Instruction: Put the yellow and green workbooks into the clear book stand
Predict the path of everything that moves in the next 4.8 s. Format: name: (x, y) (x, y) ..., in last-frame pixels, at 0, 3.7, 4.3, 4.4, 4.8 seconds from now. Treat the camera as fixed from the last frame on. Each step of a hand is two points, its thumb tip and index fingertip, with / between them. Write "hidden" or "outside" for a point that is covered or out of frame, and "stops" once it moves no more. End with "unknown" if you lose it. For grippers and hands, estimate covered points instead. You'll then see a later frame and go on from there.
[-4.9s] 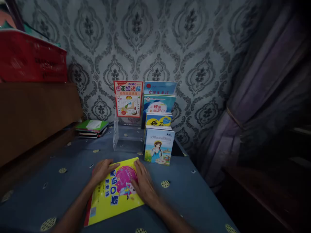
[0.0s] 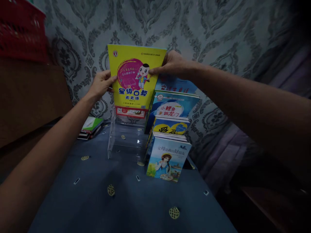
yellow workbook: (135, 76) (134, 91) stops

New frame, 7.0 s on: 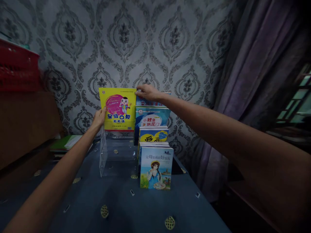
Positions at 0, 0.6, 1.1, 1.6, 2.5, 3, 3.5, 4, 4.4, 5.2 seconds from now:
green workbook: (69, 142) (69, 142) (69, 142) (69, 142) (69, 142) (69, 142) (69, 142) (71, 143) (71, 143) (68, 152)
left hand: (107, 105)/(109, 112) (107, 106)/(109, 113) (105, 106)/(107, 113) (98, 107)/(100, 114) (85, 170)/(87, 172) (88, 171)/(89, 175) (81, 155)/(80, 151) (83, 150)/(82, 146) (81, 151)/(80, 150) (70, 168)/(73, 163)
right hand: (136, 93)/(136, 96) (137, 91)/(140, 97) (154, 83)/(153, 90) unknown

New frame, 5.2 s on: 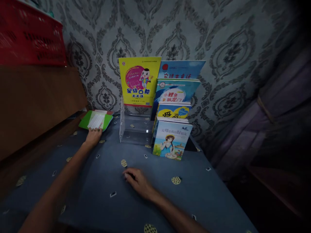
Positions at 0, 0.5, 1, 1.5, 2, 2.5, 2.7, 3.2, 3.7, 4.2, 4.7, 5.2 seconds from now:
green workbook: (96, 120) (93, 131) (95, 142) (98, 156) (118, 176) (119, 175) (120, 174) (127, 179) (129, 181) (127, 181) (128, 180) (129, 175)
left hand: (98, 133)/(100, 130) (96, 143)/(98, 141) (98, 153)/(100, 151) (104, 172)/(105, 169) (138, 199)/(134, 196) (108, 162)/(109, 155) (108, 162)/(109, 155) (114, 167)/(122, 160) (120, 166)/(125, 160) (122, 168)/(129, 164) (126, 204)/(130, 185) (128, 189)/(126, 189)
right hand: (125, 175)/(121, 178) (124, 175)/(121, 178) (124, 176)/(120, 178) (127, 173)/(123, 173) (132, 171)/(128, 171) (131, 174)/(131, 162) (131, 174)/(132, 161) (137, 177)/(137, 165) (141, 178)/(137, 167) (149, 171)/(141, 168) (147, 173)/(141, 170) (144, 174)/(140, 174)

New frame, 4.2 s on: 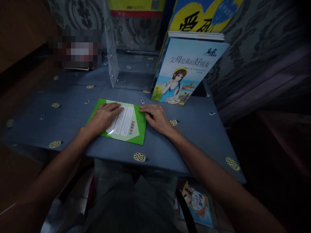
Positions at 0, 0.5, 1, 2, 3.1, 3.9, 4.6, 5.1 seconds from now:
green workbook: (118, 121) (117, 121) (118, 116) (124, 130) (124, 129) (126, 128) (128, 126) (127, 110)
left hand: (115, 112)/(124, 109) (120, 140)/(124, 126) (120, 128)/(119, 129) (128, 146)/(132, 140) (118, 124)/(119, 113) (121, 133)/(121, 123) (120, 138)/(122, 139) (105, 98)/(104, 108)
right hand: (146, 114)/(137, 112) (143, 115)/(136, 113) (139, 115)/(136, 117) (140, 117)/(138, 116) (136, 121)/(140, 109) (142, 120)/(139, 112) (150, 109)/(145, 119) (158, 113)/(151, 115)

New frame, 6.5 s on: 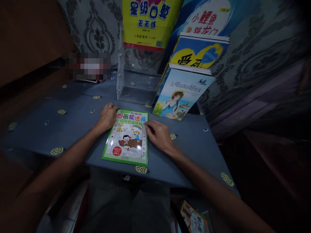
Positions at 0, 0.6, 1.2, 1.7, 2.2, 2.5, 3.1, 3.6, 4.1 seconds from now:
left hand: (115, 111)/(119, 109) (116, 112)/(118, 110) (117, 112)/(119, 109) (116, 111)/(118, 108) (119, 124)/(119, 117) (120, 127)/(120, 118) (125, 121)/(124, 117) (125, 118)/(124, 115) (124, 118)/(125, 115)
right hand: (145, 125)/(141, 126) (142, 120)/(144, 116) (144, 155)/(141, 146) (142, 166)/(139, 161) (141, 127)/(138, 121) (140, 125)/(139, 118) (147, 128)/(145, 128) (146, 128)/(143, 124) (144, 131)/(141, 125)

